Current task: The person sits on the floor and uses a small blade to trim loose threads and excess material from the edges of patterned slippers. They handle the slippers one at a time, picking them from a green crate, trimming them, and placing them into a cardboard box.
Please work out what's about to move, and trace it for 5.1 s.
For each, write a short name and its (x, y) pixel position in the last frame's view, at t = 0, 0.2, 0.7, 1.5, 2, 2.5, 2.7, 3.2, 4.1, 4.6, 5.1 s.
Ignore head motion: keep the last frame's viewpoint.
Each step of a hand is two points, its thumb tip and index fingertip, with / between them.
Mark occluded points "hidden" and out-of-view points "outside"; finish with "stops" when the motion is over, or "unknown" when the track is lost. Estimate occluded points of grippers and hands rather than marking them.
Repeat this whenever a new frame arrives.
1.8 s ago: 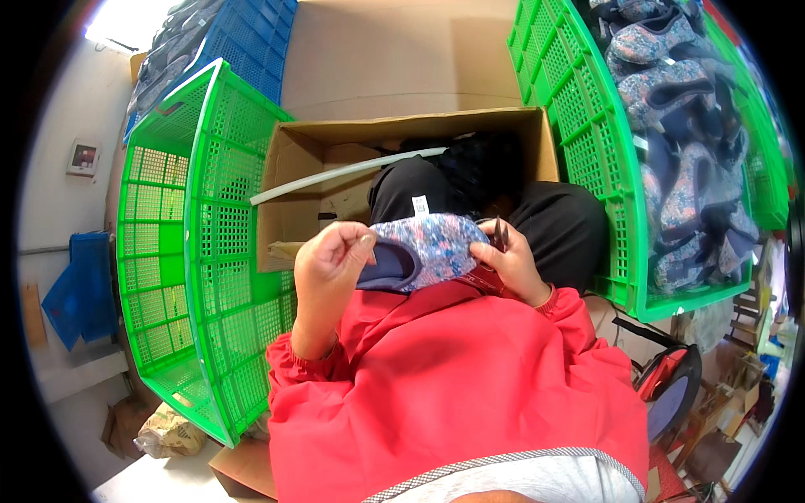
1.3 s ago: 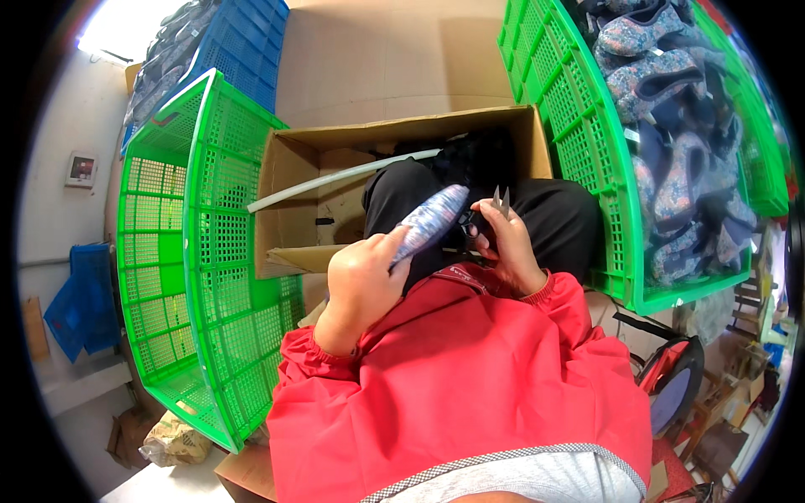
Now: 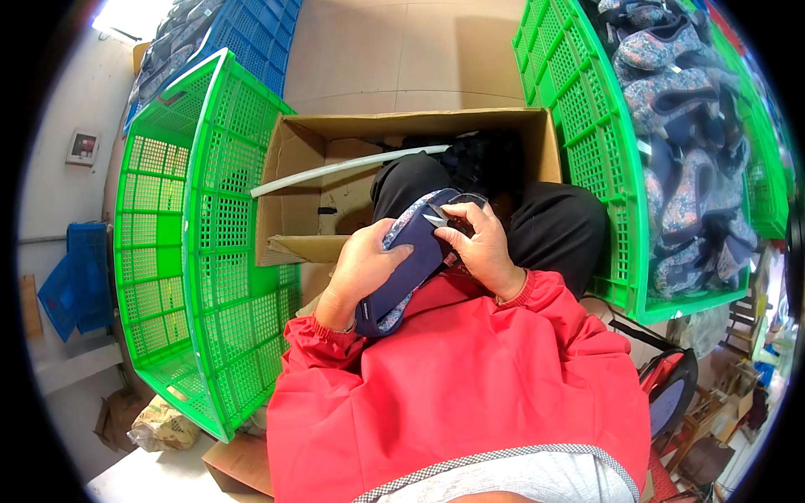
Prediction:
floral slipper with navy reverse side: (413, 258) (413, 258) (411, 259) (405, 252) (423, 245) (425, 245) (424, 246) (421, 250) (411, 258) stops
small thread snips: (448, 223) (445, 223) (454, 220) (482, 208) (469, 215) (466, 208) (468, 204) (478, 209) (490, 209) (497, 210) (468, 234)
left hand: (409, 249)/(405, 230) (408, 249)/(403, 228) (408, 244)/(401, 214) (358, 198)/(351, 183) (441, 226)/(430, 177) (441, 228)/(429, 179) unknown
right hand: (440, 232)/(443, 213) (438, 232)/(440, 212) (446, 227)/(448, 210) (486, 212)/(480, 205) (461, 219)/(465, 207) (458, 211)/(461, 201) (462, 204)/(462, 199) (462, 210)/(460, 215) (473, 205)/(469, 209) (483, 205)/(474, 208) (466, 237)/(461, 230)

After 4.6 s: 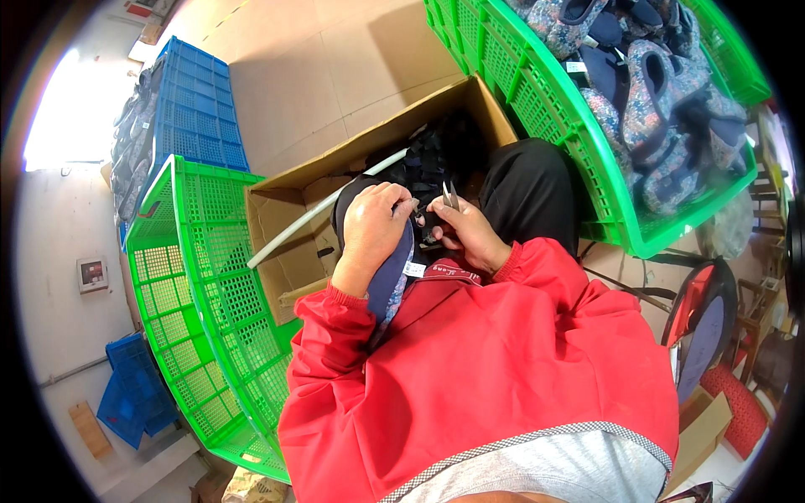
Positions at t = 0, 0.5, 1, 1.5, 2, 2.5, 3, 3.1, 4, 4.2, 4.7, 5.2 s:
floral slipper with navy reverse side: (390, 274) (393, 274) (387, 286) (387, 285) (388, 282) (389, 282) (389, 275) (386, 269) (379, 275) (365, 243) (369, 229) (465, 173)
small thread snips: (452, 200) (435, 233) (436, 228) (435, 232) (429, 244) (429, 243) (433, 235) (434, 227) (444, 221) (458, 205) (465, 189) hidden
left hand: (412, 203)/(405, 201) (417, 199)/(409, 203) (418, 233)/(417, 224) (413, 229)/(409, 224) (413, 222)/(410, 218) (416, 220)/(411, 218) (409, 205)/(405, 203) (400, 186)/(397, 184) (375, 291)/(362, 262) (355, 295)/(367, 270) (387, 289)/(397, 263) (456, 171)/(460, 171)
right hand: (434, 202)/(430, 208) (432, 238)/(428, 232) (445, 227)/(437, 224) (439, 236)/(430, 230) (425, 252)/(425, 239) (426, 250)/(425, 240) (429, 238)/(425, 235) (431, 230)/(428, 227) (433, 228)/(431, 229) (449, 206)/(438, 213) (449, 202)/(440, 201) (508, 190)/(513, 182)

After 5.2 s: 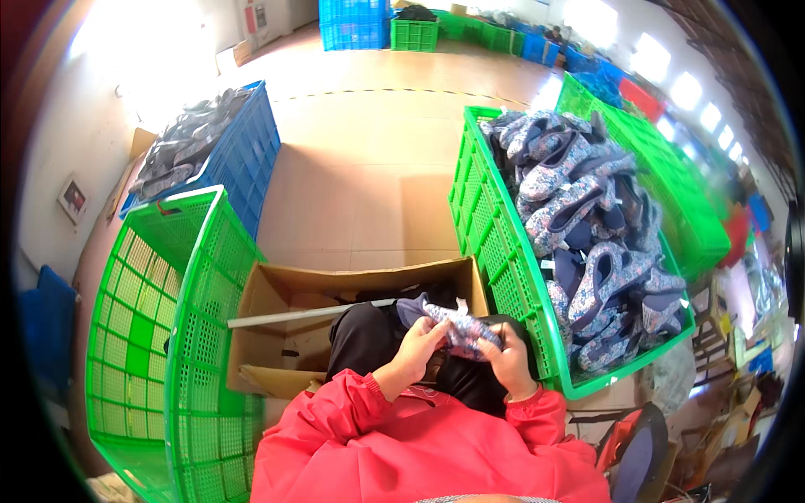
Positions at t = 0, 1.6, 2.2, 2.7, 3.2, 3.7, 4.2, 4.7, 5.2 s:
floral slipper with navy reverse side: (450, 326) (369, 345) (370, 343) (368, 339) (361, 340) (372, 350) (378, 346) (374, 339) (364, 344)
small thread snips: hidden (384, 314) (387, 310) (386, 312) (391, 334) (435, 312) (405, 331) (397, 332) (398, 339)
left hand: (445, 322)/(446, 324) (360, 361)/(354, 351) (369, 360)/(358, 361) (357, 365)/(347, 363) (343, 353)/(338, 342) (355, 358)/(348, 341) (364, 348)/(360, 334) (351, 309)/(349, 309) (342, 321)/(342, 318)
right hand: (481, 341)/(484, 338) (364, 325)/(370, 328) (364, 321)/(376, 325) (365, 322)/(378, 325) (372, 342)/(373, 339) (420, 317)/(416, 307) (397, 346)/(391, 332) (394, 346)/(387, 335) (392, 355)/(386, 345)

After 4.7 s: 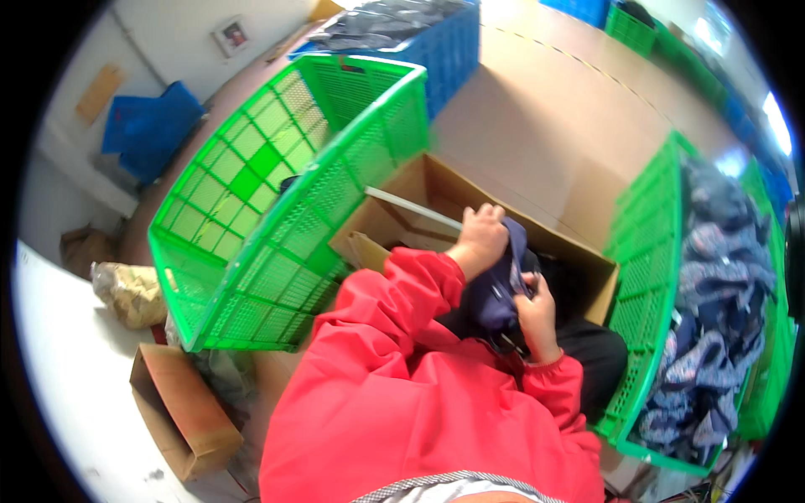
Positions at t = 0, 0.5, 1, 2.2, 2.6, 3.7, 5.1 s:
floral slipper with navy reverse side: (502, 279) (489, 278) (483, 279) (481, 294) (483, 294) (488, 287) hidden
small thread snips: (531, 284) (527, 292) (537, 303) (547, 310) (541, 311) (544, 319) (540, 329)
left hand: (498, 239)/(496, 238) (481, 245)/(481, 242) (454, 221)/(463, 216) (446, 225)/(447, 225) (454, 224)/(450, 222) (454, 223)/(452, 238) (482, 235)/(490, 228)
right hand: (520, 296)/(520, 282) (512, 303)/(513, 291) (515, 312)/(518, 300) (528, 300)/(528, 296) (522, 301)/(522, 301) (534, 308)/(529, 314) (527, 321)/(523, 327)

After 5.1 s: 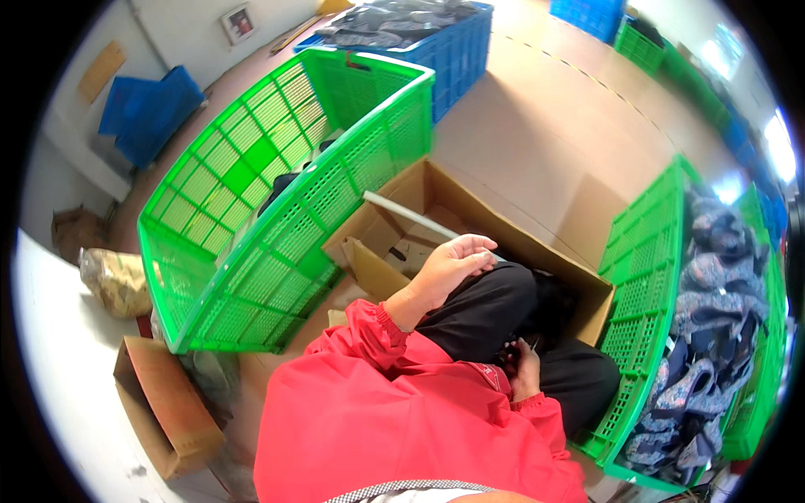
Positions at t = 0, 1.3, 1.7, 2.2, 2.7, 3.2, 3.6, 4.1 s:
floral slipper: (687, 387) (695, 396) (648, 349) (460, 327) (471, 329) (468, 327) stops
left hand: (484, 254)/(492, 246) (657, 406)/(664, 411) (618, 378)/(631, 377) (497, 352)/(502, 336) (508, 357)/(508, 335) (515, 345)/(509, 343) stops
right hand: (520, 338)/(516, 343) (522, 336)/(514, 331) (523, 333)/(511, 335) (528, 352)/(533, 335) (532, 348)/(528, 341) (548, 350)/(543, 344) (520, 354)/(523, 347) (519, 352)/(522, 349)

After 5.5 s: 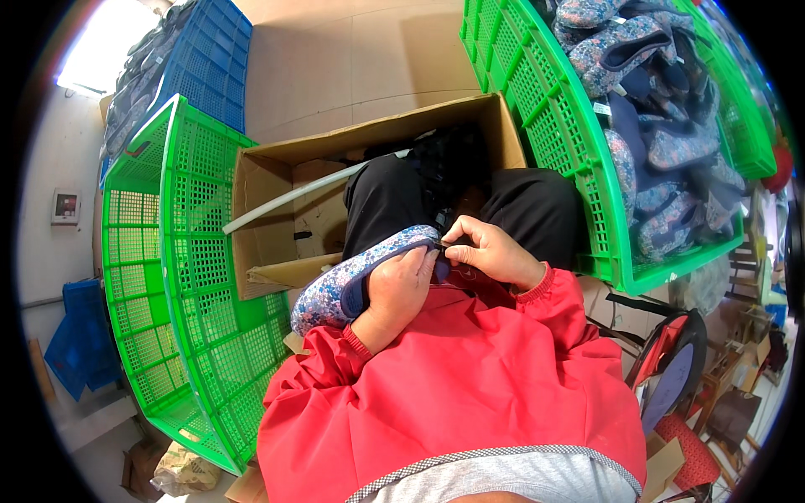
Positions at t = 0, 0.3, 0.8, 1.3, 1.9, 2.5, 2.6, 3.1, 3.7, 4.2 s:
small thread snips: (453, 244) (454, 244) (455, 218) (463, 204) (440, 219) (442, 214) (464, 229) (476, 207) (448, 229) (466, 219)
floral slipper: (358, 275) (359, 276) (358, 276) (362, 276) (366, 269) (362, 271) (361, 272) (364, 272) (387, 278) (381, 279)
left hand: (433, 255)/(427, 254) (433, 256)/(427, 255) (436, 258)/(430, 257) (437, 269)/(431, 258) (406, 263)/(400, 252) (403, 262)/(395, 246) (402, 262)/(395, 246) (405, 268)/(394, 240) (404, 249)/(405, 228) (433, 253)/(432, 249)
right hand: (447, 252)/(449, 246) (448, 255)/(450, 248) (448, 231)/(450, 221) (444, 215)/(445, 221) (437, 238)/(427, 228) (427, 245)/(433, 239) (440, 246)/(446, 240) (460, 223)/(455, 203) (428, 251)/(437, 240) (454, 238)/(462, 227)

